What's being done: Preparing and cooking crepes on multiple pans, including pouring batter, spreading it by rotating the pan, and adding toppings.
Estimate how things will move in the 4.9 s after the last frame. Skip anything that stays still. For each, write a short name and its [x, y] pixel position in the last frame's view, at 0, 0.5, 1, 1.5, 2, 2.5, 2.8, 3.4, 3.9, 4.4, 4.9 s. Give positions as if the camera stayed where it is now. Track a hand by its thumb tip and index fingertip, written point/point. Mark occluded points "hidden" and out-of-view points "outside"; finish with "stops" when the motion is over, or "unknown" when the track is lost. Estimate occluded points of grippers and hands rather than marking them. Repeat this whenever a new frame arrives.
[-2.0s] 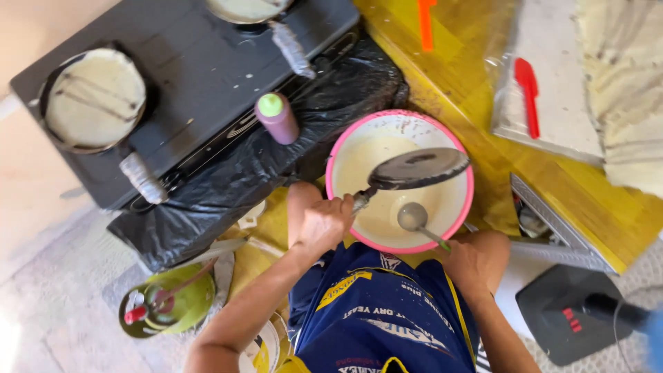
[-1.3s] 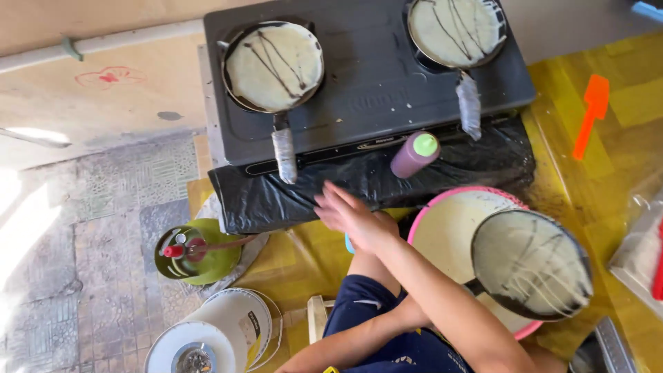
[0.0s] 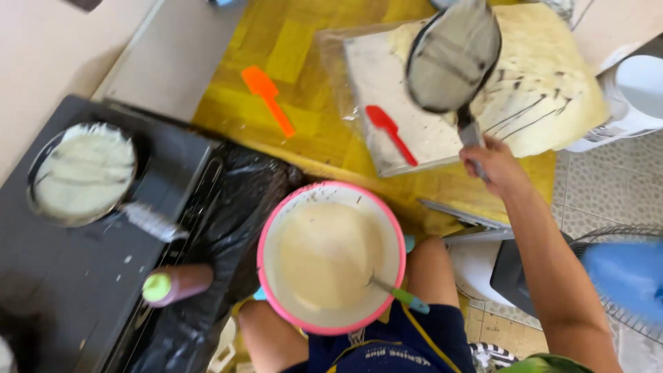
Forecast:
small frying pan with wrapped handle: [454, 56] [449, 35] outside [88, 352] [183, 323] [359, 276] [353, 271] outside [276, 287] [299, 259] [278, 251]
metal ladle with green handle: [392, 290] [392, 290] [392, 290] [392, 290] [392, 290] [392, 290] [392, 290] [392, 290] [386, 292] [397, 269] [342, 250]
squeeze bottle with green cap: [178, 283] [178, 283] [178, 283] [178, 283] [262, 242] [407, 282] [438, 303] [188, 281] stops
right hand: [462, 152]/[464, 143] [480, 98]/[485, 68] [430, 78]/[430, 57] [206, 337]/[216, 331] [259, 259]/[259, 218] [404, 298]/[408, 265] [418, 311]/[423, 275] [189, 304]/[192, 258] [411, 287]/[420, 295] [451, 278]/[453, 267] [417, 273]/[398, 258]

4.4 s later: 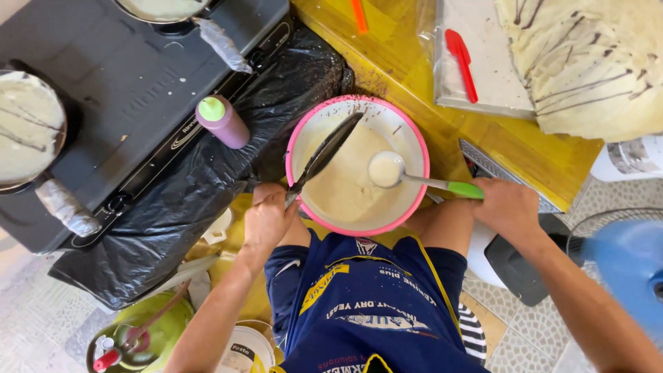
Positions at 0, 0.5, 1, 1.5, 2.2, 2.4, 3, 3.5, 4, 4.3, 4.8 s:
small frying pan with wrapped handle: [330, 148] [323, 123] [323, 110] [366, 142] [379, 135] [356, 143] [368, 153] [345, 157] [276, 37] outside outside
small frying pan with wrapped handle: [164, 7] [164, 7] [164, 7] [164, 7] [164, 7] [164, 7] [164, 7] [164, 7] outside outside outside
metal ladle with green handle: [423, 180] [388, 135] [379, 122] [402, 138] [428, 128] [429, 155] [390, 210] [403, 216] stops
left hand: [299, 205]/[281, 205] [300, 179]/[298, 194] [322, 193]/[329, 201] [341, 178]/[336, 195] [340, 202]/[335, 212] [323, 203]/[307, 205] [316, 207]/[309, 212] [322, 209]/[309, 211] [285, 115]/[292, 130] [211, 36]/[222, 53] [194, 42]/[223, 48]
right hand: [472, 199]/[475, 192] [449, 177]/[439, 153] [441, 168]/[433, 144] [442, 183]/[446, 162] [466, 179]/[471, 161] [459, 188]/[465, 180] [390, 225]/[401, 216] [307, 98]/[308, 83] outside [434, 51]/[406, 37] [554, 83]/[563, 76]

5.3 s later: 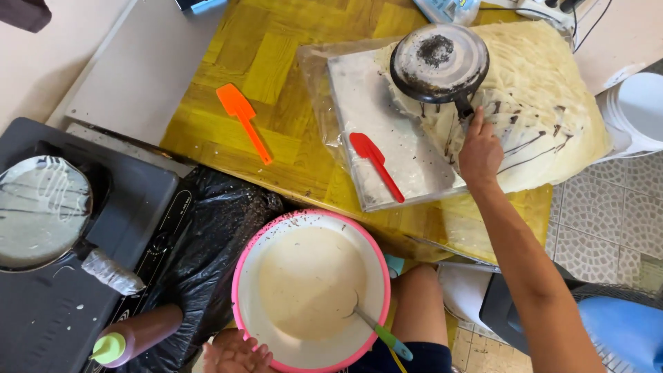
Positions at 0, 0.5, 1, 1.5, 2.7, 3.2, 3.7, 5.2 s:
small frying pan with wrapped handle: [439, 62] [211, 195] outside [292, 338] outside [272, 321] [270, 293] [319, 299]
metal ladle with green handle: [377, 328] [377, 328] [377, 328] [377, 328] hidden [371, 296] [354, 322] [341, 287]
squeeze bottle with green cap: [138, 335] [138, 335] [128, 338] [329, 338] [141, 335] stops
left hand: [209, 342]/[243, 332] [299, 329]/[279, 293] outside outside outside outside outside [294, 372]/outside
right hand: [473, 143]/[483, 108] [315, 264]/[298, 291] [126, 370]/[136, 303] [325, 372]/[325, 318] [194, 349]/[187, 306] [400, 305]/[400, 305] [410, 354]/[399, 329] [385, 333]/[385, 308]

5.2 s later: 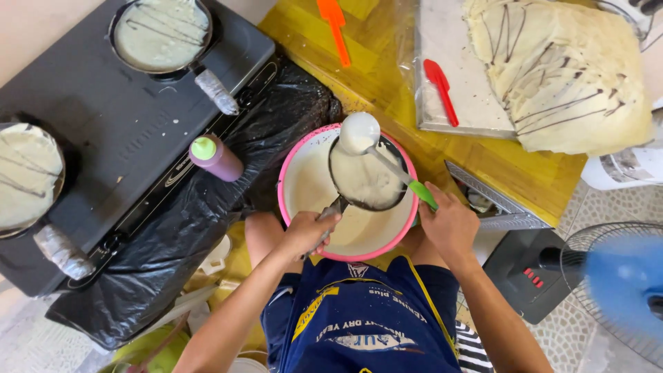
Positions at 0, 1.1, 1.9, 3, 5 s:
small frying pan with wrapped handle: [23, 177] [23, 177] [23, 177] [23, 177] [526, 26]
small frying pan with wrapped handle: [369, 171] [344, 170] [346, 164] [329, 177] hidden
metal ladle with green handle: [392, 165] [389, 222] [396, 161] [382, 237] [395, 244]
left hand: [338, 216]/[331, 232] [305, 229]/[288, 230] [317, 228]/[312, 243] [305, 234]/[294, 240] unknown
right hand: [422, 204]/[427, 185] [410, 236]/[408, 226] [420, 205]/[429, 189] [381, 244]/[388, 230] [529, 98]/[547, 70]

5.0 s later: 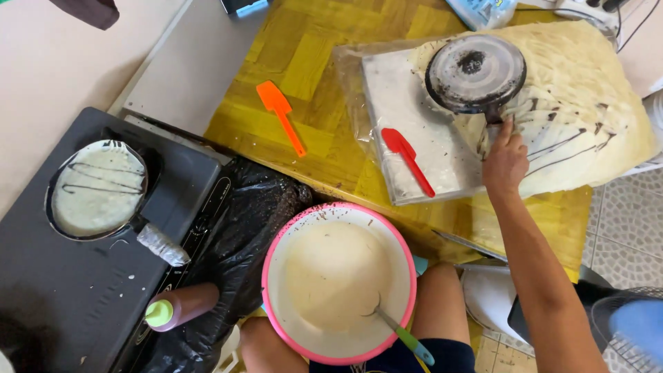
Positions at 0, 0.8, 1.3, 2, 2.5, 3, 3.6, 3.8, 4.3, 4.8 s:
small frying pan with wrapped handle: [476, 74] [409, 48] outside [286, 336] [331, 326] [98, 339] [81, 294] stops
squeeze bottle with green cap: [182, 306] [182, 306] [182, 306] [349, 361] [416, 366] [240, 292] [195, 290] stops
right hand: [502, 145]/[512, 117] [430, 154]/[431, 146] [211, 338]/[228, 304] outside/[331, 315] outside/[402, 317] [247, 300]/[250, 259] [254, 301]/[252, 274] [322, 294]/[327, 276] [378, 297]/[379, 288] [362, 307]/[364, 298]

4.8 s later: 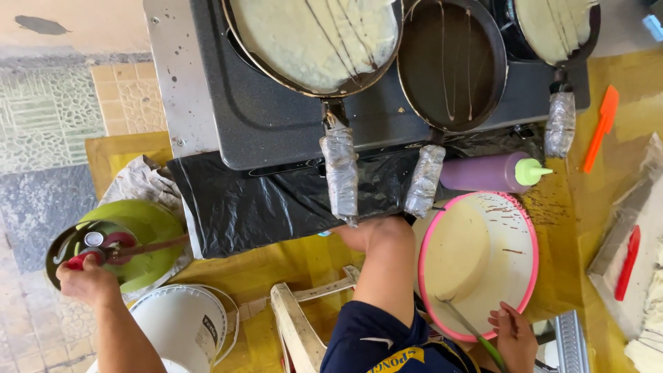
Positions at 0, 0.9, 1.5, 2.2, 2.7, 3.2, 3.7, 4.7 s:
small frying pan with wrapped handle: [452, 64] [447, 64] [519, 130] [543, 282] [546, 256] [590, 252] [585, 318] [579, 321]
metal ladle with green handle: [472, 331] [464, 323] [506, 328] [590, 342] [653, 322] [636, 344] [606, 334] [477, 327]
left hand: [87, 255]/[71, 261] [438, 174]/[405, 172] [466, 288]/[446, 290] [499, 317]/[477, 318] [503, 303]/[481, 311] [530, 311]/[515, 316] [533, 347]/[507, 341] [508, 327]/[512, 312]
right hand: [504, 312]/[501, 305] [475, 337]/[480, 339] [539, 361]/[535, 359] outside outside outside outside [498, 360]/[493, 356]

